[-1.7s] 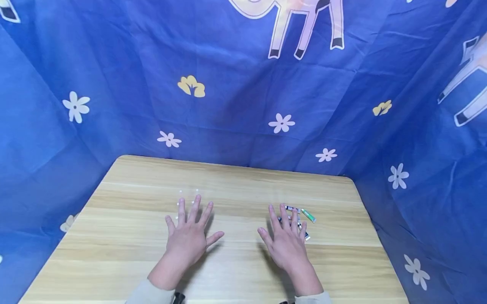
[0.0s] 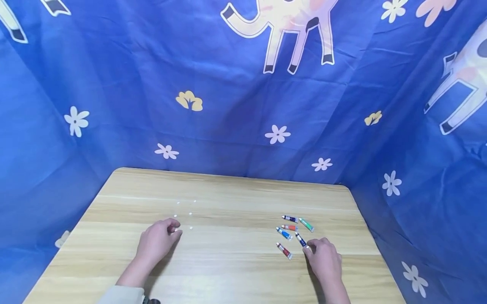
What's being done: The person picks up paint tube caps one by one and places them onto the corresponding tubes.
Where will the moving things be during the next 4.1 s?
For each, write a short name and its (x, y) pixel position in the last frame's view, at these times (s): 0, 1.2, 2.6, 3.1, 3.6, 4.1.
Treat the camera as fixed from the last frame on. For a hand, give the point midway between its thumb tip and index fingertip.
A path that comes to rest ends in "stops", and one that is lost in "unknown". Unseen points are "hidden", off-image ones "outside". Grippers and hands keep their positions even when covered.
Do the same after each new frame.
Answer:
dark blue paint tube: (301, 241) (264, 233) (242, 238) (241, 237) (242, 239) (238, 243)
small white cap: (177, 229) (219, 231) (233, 236) (231, 235) (233, 238) (229, 242)
left hand: (166, 230) (204, 234) (220, 236) (218, 238) (221, 241) (217, 247)
right hand: (294, 248) (258, 235) (235, 239) (235, 238) (234, 241) (228, 246)

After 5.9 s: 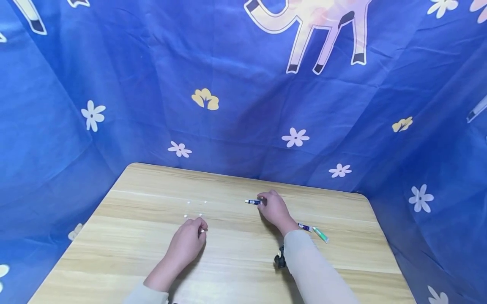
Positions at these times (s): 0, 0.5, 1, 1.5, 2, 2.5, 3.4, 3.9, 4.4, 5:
green paint tube: (321, 235) (322, 235) (322, 235) (323, 237) (285, 237) (252, 252) (251, 253) (252, 254) (252, 253) (248, 245)
small white cap: (202, 231) hidden hidden hidden hidden (238, 249) (240, 249) (240, 251) (241, 250) (238, 243)
left hand: (191, 233) (189, 233) (181, 238) (175, 238) (195, 244) (224, 249) (226, 246) (227, 252) (228, 251) (219, 247)
right hand: (246, 202) (290, 210) (313, 238) (315, 242) (277, 243) (245, 255) (244, 257) (244, 256) (244, 257) (242, 249)

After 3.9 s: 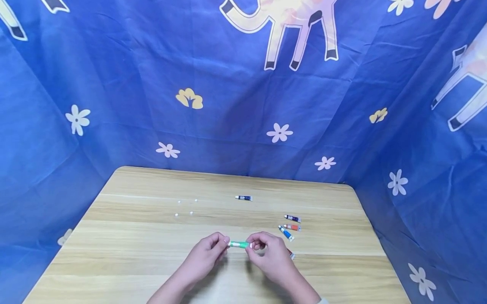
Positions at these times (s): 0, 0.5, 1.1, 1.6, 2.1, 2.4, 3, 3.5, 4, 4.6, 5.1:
green paint tube: (240, 245) (241, 244) (237, 238) (248, 207) stops
small white cap: (229, 243) (231, 243) (227, 236) (239, 207) (237, 204) stops
left hand: (216, 245) (218, 244) (209, 241) (175, 246) (160, 254) (160, 252) (158, 230) (159, 216) (165, 214) (165, 216) (162, 218)
right hand: (234, 248) (233, 249) (231, 242) (240, 211) (236, 209) (236, 208) (276, 210) (290, 218) stops

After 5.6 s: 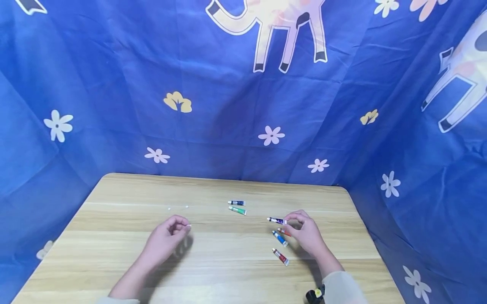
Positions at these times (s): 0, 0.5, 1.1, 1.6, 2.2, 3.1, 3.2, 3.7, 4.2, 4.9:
dark purple paint tube: (277, 220) (252, 231) (241, 238) (238, 238) (239, 235) (240, 240) (240, 240) (235, 231) (238, 219) (237, 220)
small white cap: (189, 225) (226, 235) (229, 237) (228, 237) (227, 234) (229, 240) (229, 241) (225, 232) (230, 219) (228, 217)
left hand: (176, 228) (213, 239) (216, 240) (214, 238) (211, 231) (216, 243) (216, 244) (190, 240) (162, 245) (166, 225)
right hand: (271, 225) (246, 235) (234, 241) (232, 242) (233, 240) (233, 242) (233, 244) (229, 234) (232, 222) (231, 225)

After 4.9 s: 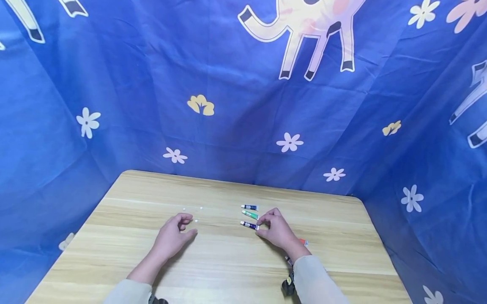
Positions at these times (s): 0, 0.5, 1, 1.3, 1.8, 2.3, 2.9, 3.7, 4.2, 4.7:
orange paint tube: (302, 241) (302, 241) (302, 241) (302, 241) (300, 240) (304, 237) (292, 231) (255, 247) (252, 248) (251, 248)
small white cap: (196, 220) (196, 220) (196, 220) (198, 221) (198, 224) (195, 224) (214, 231) (244, 246) stops
left hand: (181, 225) (185, 223) (185, 222) (185, 223) (184, 225) (182, 227) (200, 234) (229, 248) stops
right hand: (244, 230) (281, 222) (293, 241) (293, 243) (293, 245) (297, 240) (285, 235) (249, 248) (246, 249) (244, 249)

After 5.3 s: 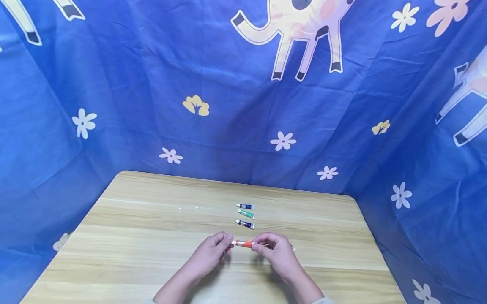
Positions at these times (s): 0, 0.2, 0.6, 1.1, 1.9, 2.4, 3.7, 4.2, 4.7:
orange paint tube: (244, 244) (246, 244) (244, 244) (243, 247) (242, 251) (243, 234) (246, 237) stops
left hand: (220, 243) (223, 245) (223, 246) (222, 249) (220, 253) (196, 249) (159, 220) (162, 210) (168, 211)
right hand: (239, 246) (239, 246) (238, 245) (236, 251) (234, 256) (235, 238) (269, 233) (278, 250) (278, 252)

